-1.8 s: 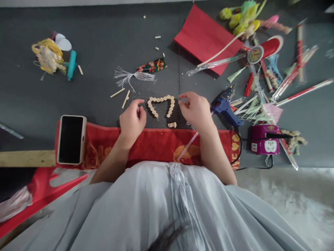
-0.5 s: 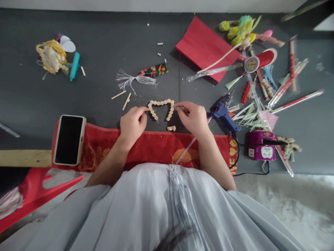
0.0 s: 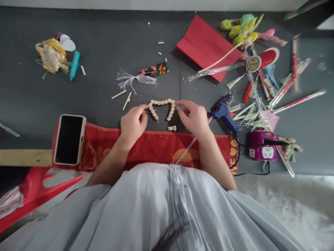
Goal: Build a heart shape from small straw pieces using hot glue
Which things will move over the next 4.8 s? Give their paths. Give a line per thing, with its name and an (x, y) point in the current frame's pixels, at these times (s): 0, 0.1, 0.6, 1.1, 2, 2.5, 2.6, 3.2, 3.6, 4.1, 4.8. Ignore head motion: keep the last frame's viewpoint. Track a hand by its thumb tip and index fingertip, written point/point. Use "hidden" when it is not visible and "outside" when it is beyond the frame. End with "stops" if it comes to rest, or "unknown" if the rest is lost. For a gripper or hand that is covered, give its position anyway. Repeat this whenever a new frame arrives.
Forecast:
left hand: (142, 112)/(148, 106) (142, 113)/(149, 108) (145, 115)/(153, 113) (145, 116)/(153, 112) (148, 118)/(155, 116) (147, 119)/(154, 117) (147, 119)/(154, 117) (148, 118)/(155, 116) (149, 119)/(156, 117) stops
right hand: (179, 110)/(175, 105) (180, 109)/(174, 106) (182, 109)/(175, 107) (183, 112)/(175, 110) (182, 115)/(172, 113) (181, 116)/(171, 115) (181, 115)/(171, 115) (181, 116)/(171, 115) (181, 116)/(171, 116) (180, 118)/(169, 119) (180, 118)/(170, 119)

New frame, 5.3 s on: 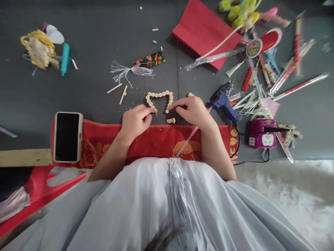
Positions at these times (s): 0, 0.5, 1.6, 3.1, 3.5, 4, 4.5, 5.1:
small glued straw cluster: (171, 121) (171, 121) (170, 119) (162, 115) stops
right hand: (179, 109)/(168, 110) (178, 110)/(168, 111) (175, 121)/(171, 121) (165, 119)/(164, 119) (163, 119)/(162, 119) (161, 120)/(162, 121) (163, 119)/(162, 120) (165, 121)/(163, 119)

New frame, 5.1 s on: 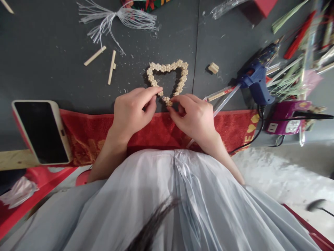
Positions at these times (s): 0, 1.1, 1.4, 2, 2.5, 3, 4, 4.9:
small glued straw cluster: (168, 102) (169, 104) (171, 104) (172, 106) (172, 106) (171, 105) (171, 105) (174, 107)
left hand: (152, 98)/(162, 91) (163, 107)/(164, 105) (164, 110)/(163, 107) (166, 113)/(165, 110) (164, 112)/(165, 108) (160, 109)/(167, 106) (165, 109)/(169, 102) (164, 107)/(171, 104)

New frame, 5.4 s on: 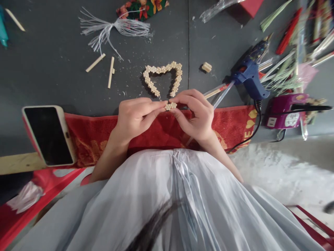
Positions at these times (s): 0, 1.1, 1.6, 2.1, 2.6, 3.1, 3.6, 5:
left hand: (163, 109)/(168, 106) (170, 105)/(162, 106) (172, 112)/(162, 113) (168, 108)/(163, 111) (170, 109)/(169, 103) (171, 111)/(167, 105) (163, 106)/(165, 106) (159, 107)/(160, 106)
right hand: (172, 110)/(168, 104) (170, 111)/(169, 103) (169, 116)/(168, 110) (166, 115)/(167, 109) (166, 115)/(170, 107) (166, 115)/(169, 108) (166, 114)/(166, 107) (163, 112)/(163, 106)

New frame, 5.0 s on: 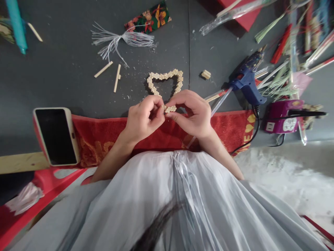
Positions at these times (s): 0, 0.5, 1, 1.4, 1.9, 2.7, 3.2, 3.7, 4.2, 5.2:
small glued straw cluster: (170, 109) (173, 108) (170, 107) (169, 108) (171, 112) (181, 107) (177, 108) (176, 109) (177, 107) (174, 105)
left hand: (161, 110)/(162, 109) (167, 108)/(164, 109) (158, 108)/(161, 108) (157, 109)/(159, 109) (162, 111)/(162, 111) (160, 115)/(162, 118) (168, 109)/(169, 108) (170, 112)/(168, 112) (173, 112)/(169, 112) (174, 107)/(170, 109)
right hand: (165, 115)/(165, 109) (168, 113)/(168, 108) (166, 111)/(165, 107) (164, 112)/(163, 105) (164, 118)/(167, 111) (174, 113)/(175, 105) (172, 115)/(170, 105) (170, 117)/(171, 107) (174, 110)/(179, 107) (237, 97)/(246, 83)

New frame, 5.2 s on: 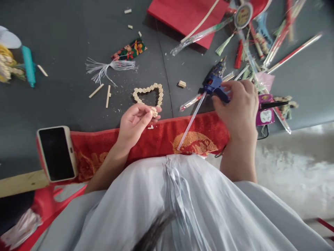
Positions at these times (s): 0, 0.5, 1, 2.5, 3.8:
small glued straw cluster: (154, 112) (168, 114) (168, 110) (164, 113) (160, 112)
blue hot glue gun: (214, 83) (216, 82) hidden (232, 108) hidden
left hand: (153, 113)/(152, 115) (168, 114)/(164, 117) (169, 109)/(161, 112) (160, 115)/(160, 114) (157, 114)/(157, 115)
right hand: (213, 100)/(217, 88) (215, 94)/(223, 83) unknown

